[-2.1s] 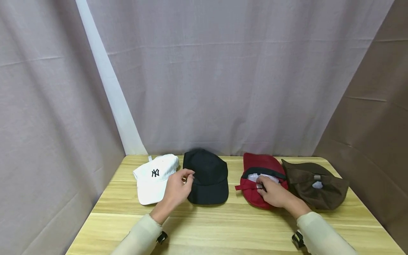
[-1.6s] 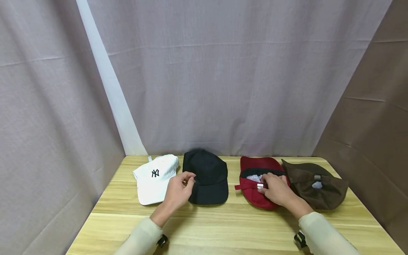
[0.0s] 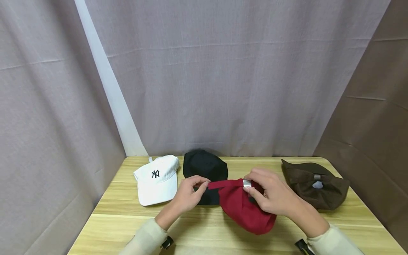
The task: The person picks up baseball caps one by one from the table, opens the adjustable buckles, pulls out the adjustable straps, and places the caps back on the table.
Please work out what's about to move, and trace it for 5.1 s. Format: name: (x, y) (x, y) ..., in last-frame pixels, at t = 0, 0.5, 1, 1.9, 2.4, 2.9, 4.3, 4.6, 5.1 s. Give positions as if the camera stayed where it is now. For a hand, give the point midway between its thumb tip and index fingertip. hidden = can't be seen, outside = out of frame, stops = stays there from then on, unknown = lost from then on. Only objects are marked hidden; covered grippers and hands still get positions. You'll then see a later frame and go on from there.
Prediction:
red baseball cap: (247, 205) (243, 211) (239, 212) (238, 216) (233, 216) (231, 216) (231, 212) stops
left hand: (217, 183) (236, 190) (237, 194) (238, 194) (233, 191) stops
right hand: (250, 185) (241, 193) (241, 197) (240, 201) (238, 197) (238, 201) (235, 197) stops

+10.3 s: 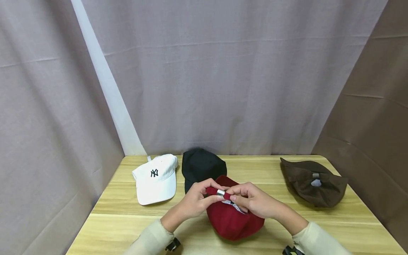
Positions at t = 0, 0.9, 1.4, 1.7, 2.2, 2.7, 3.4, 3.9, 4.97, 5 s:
left hand: (229, 194) (230, 193) (229, 193) (229, 193) (228, 192) (229, 192) (230, 193) (229, 191) (222, 182) (222, 182)
right hand: (234, 200) (232, 197) (233, 198) (233, 197) (232, 196) (230, 196) (232, 196) (232, 197) (255, 190) (256, 191)

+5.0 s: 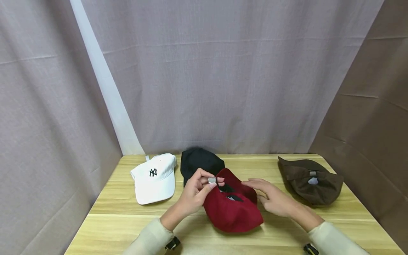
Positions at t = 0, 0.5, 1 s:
right hand: (255, 190) (247, 205) unknown

